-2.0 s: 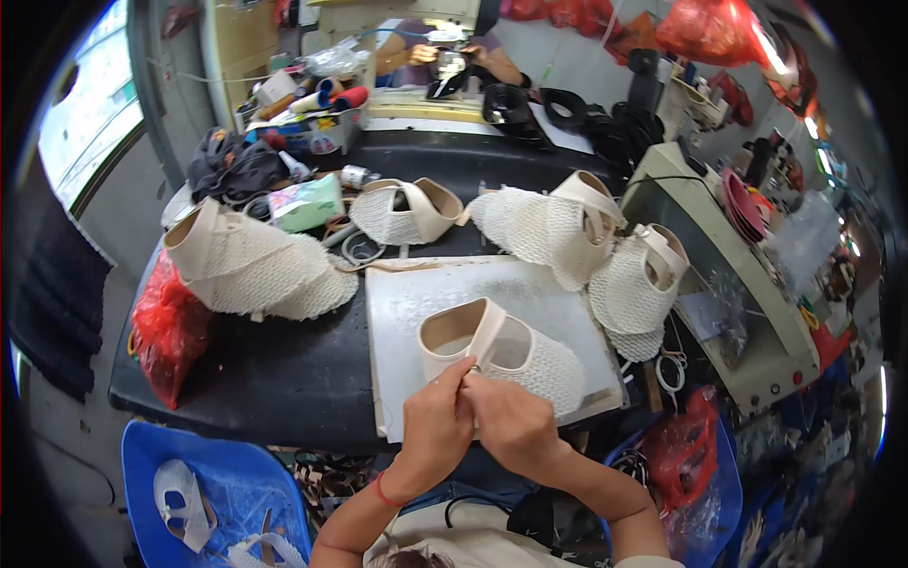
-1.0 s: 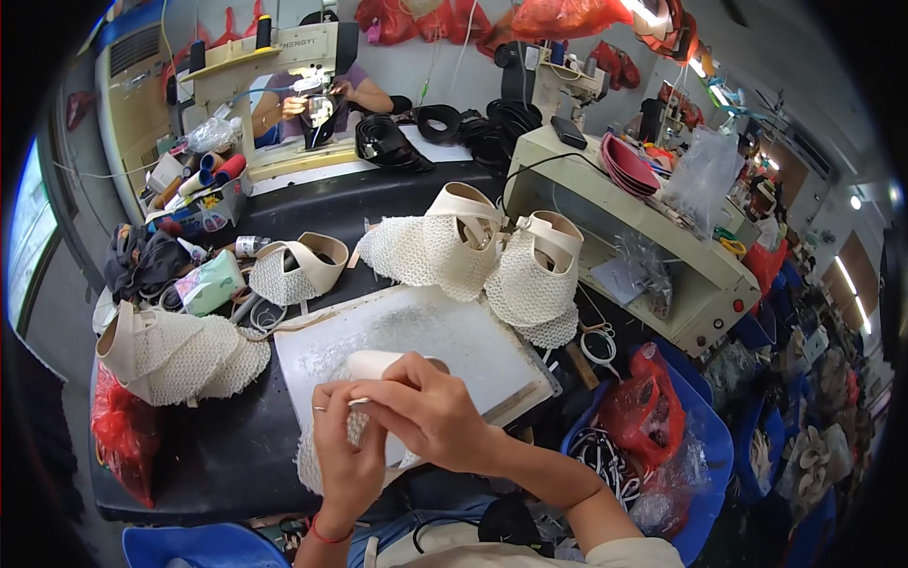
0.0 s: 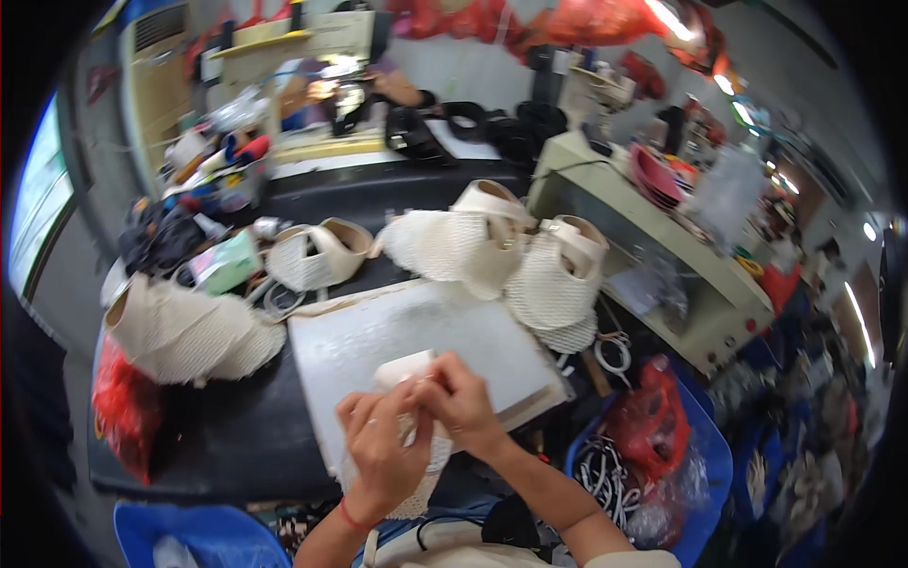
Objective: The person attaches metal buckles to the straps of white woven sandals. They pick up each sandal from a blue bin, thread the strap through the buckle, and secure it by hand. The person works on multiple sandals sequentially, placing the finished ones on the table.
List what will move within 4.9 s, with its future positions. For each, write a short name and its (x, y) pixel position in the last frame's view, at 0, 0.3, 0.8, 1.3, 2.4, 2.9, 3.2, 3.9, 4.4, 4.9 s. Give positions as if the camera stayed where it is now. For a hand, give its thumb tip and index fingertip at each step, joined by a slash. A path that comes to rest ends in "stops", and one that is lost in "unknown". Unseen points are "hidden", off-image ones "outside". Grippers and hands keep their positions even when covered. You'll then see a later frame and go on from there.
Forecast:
white woven sandal upper: (402, 426) (415, 429) (416, 331) (573, 273) (564, 268) stops
white woven sandal upper: (318, 254) (318, 254) (318, 254) (325, 252) (421, 382) (425, 382) (419, 397) (412, 403) (429, 405) (425, 402)
left hand: (422, 409)/(414, 382) (422, 411)/(413, 377) (400, 364)/(353, 323) (319, 271)/(322, 256) (371, 395)/(368, 386) (376, 394)/(373, 392) (368, 396)/(366, 393) (381, 410)/(384, 400) (386, 418)/(393, 406) (390, 417)/(396, 404)
right hand: (415, 380)/(427, 382) (418, 365)/(427, 384) (413, 417)/(429, 396) (565, 267)/(579, 268) (403, 439)/(396, 420) (424, 439)/(417, 427) (464, 452)/(442, 430) (405, 438)/(402, 423) (418, 403)/(416, 401) (414, 403)/(411, 410)

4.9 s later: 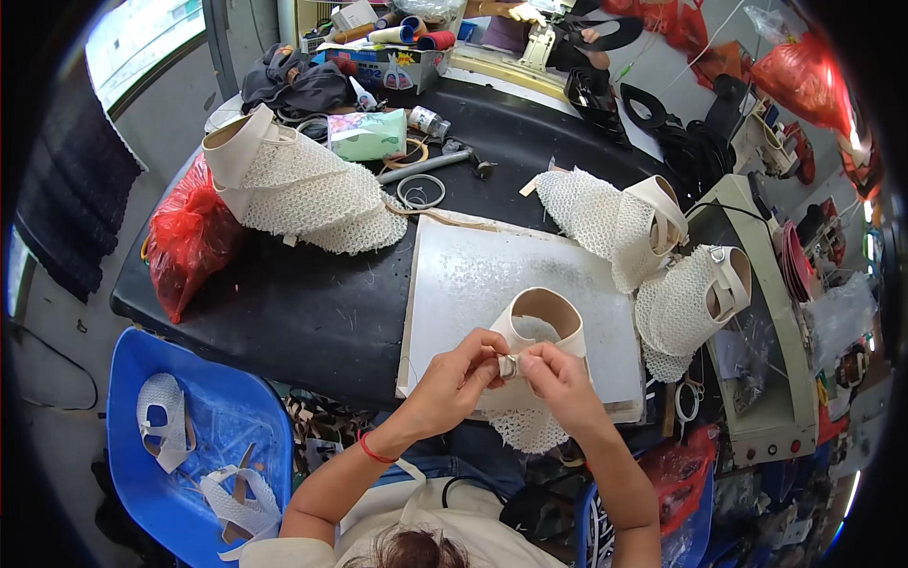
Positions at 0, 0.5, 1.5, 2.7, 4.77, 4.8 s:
white woven sandal upper: (536, 365) (543, 372) (539, 367) (554, 367) (464, 359) (465, 358)
left hand: (492, 364)/(504, 353) (510, 377)/(524, 360) (527, 355)/(535, 342) (524, 376)/(514, 370) (490, 340)/(486, 317) (492, 341)/(490, 317)
right hand: (524, 360)/(514, 365) (531, 362)/(528, 361) (560, 337)/(570, 326) (530, 345)/(539, 326) (489, 336)/(519, 346) (489, 335)/(517, 342)

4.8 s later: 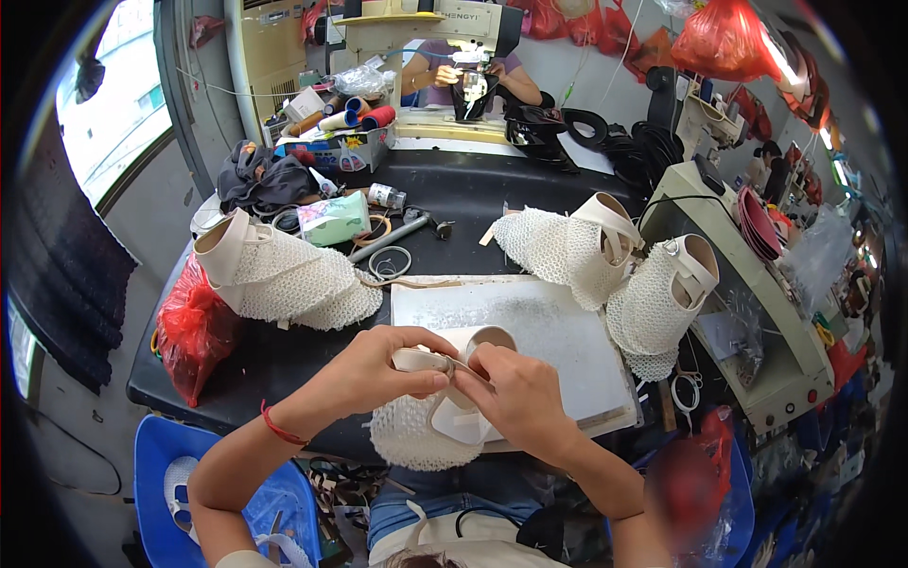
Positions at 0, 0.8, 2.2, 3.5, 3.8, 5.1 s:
white woven sandal upper: (437, 398) (458, 328) (434, 335) (420, 335) (433, 360) hidden
left hand: (451, 378)/(452, 361) (454, 347)/(456, 323) (482, 370)/(481, 351) (480, 397)/(494, 384) (493, 393)/(493, 375) (274, 553)/outside
right hand: (454, 375)/(482, 376) (465, 355)/(484, 367) (510, 353)/(501, 344) (508, 373)/(505, 379) (521, 354)/(521, 362) unknown

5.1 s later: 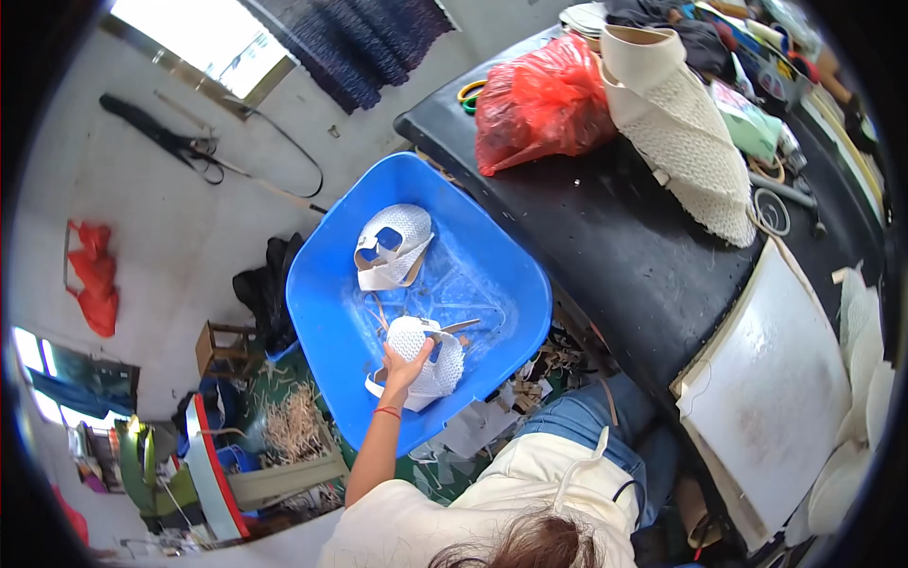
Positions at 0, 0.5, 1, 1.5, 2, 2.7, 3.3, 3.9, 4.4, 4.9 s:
white woven sandal upper: (411, 348) (434, 333) (670, 299) (757, 434) (736, 416) (784, 444) (787, 444) (810, 392) (814, 390) (814, 380)
left hand: (428, 344)/(386, 341) (428, 311)/(420, 313) (626, 385)/(658, 366) (758, 420)/(780, 428) (780, 408)/(788, 431) (720, 426)/(756, 390) (765, 448)/(762, 416) (773, 417)/(787, 411) (774, 410)/(789, 410) (773, 409)/(790, 407)

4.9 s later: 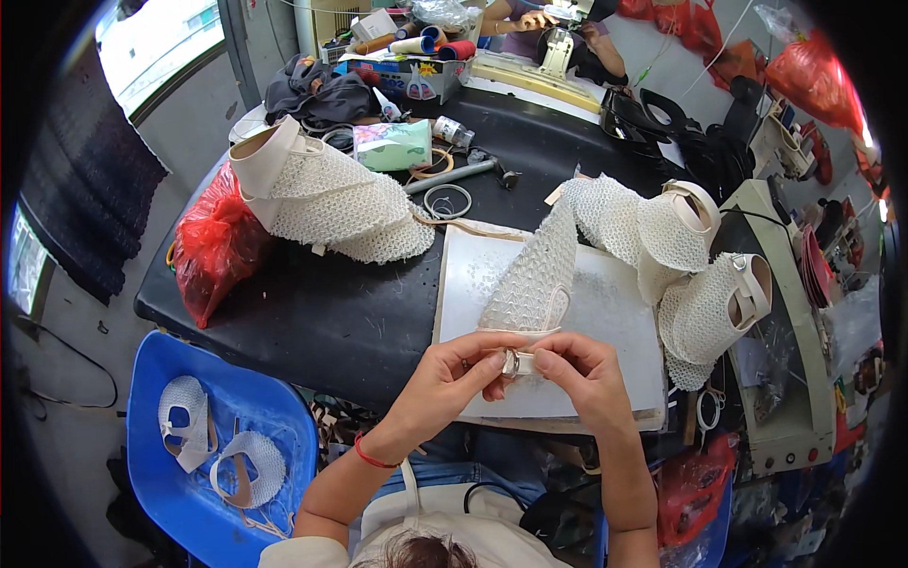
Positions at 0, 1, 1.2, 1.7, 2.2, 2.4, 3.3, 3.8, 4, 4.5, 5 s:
white woven sandal upper: (531, 304) (548, 316) (525, 299) (505, 310) (505, 308) (513, 300) (538, 320) (549, 306) (561, 336) (555, 326) (563, 332)
left hand: (501, 359)/(524, 342) (508, 359)/(531, 334) (519, 357)/(535, 331) (532, 350)/(537, 332) (523, 364)/(527, 348) (516, 364)/(520, 344) (486, 342)/(485, 338) (512, 352)/(514, 323) (533, 359)/(537, 334) (547, 368)/(556, 351) (559, 379)/(566, 367)
right hand: (539, 358)/(530, 350) (516, 389)/(518, 352) (532, 373)/(544, 325) (564, 340)/(571, 325) (549, 341)/(548, 327) (532, 380)/(530, 359) (483, 357)/(489, 354) (534, 367)/(542, 347) (556, 380)/(551, 370) (572, 365)/(575, 349) (578, 355)/(576, 367)

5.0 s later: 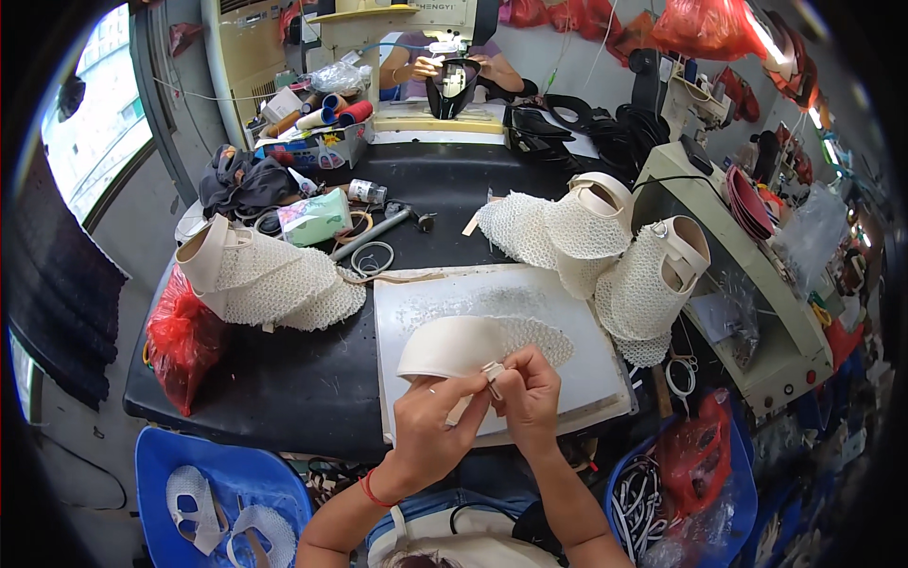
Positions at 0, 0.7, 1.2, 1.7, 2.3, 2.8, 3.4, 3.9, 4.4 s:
white woven sandal upper: (480, 349) (477, 361) (618, 208) (616, 204) (594, 213) stops
white woven sandal upper: (261, 537) (261, 537) (261, 537) (267, 537) (437, 375) (474, 362) (494, 353) (479, 370) (515, 382)
left hand: (482, 392)/(482, 379) (500, 402)/(503, 387) (209, 417)/(184, 406) (233, 551)/(221, 543) (421, 442)/(432, 427) (431, 415)/(412, 417) (439, 399)/(440, 375) (367, 358)/(369, 338) (473, 395)/(476, 374)
right hand: (495, 366)/(500, 377) (522, 359)/(521, 346) (619, 246)/(621, 230) (655, 219)/(661, 211) (519, 366)/(548, 336) (429, 422)/(409, 400) (426, 350)/(438, 338) (507, 371)/(519, 351) (530, 404)/(523, 378)

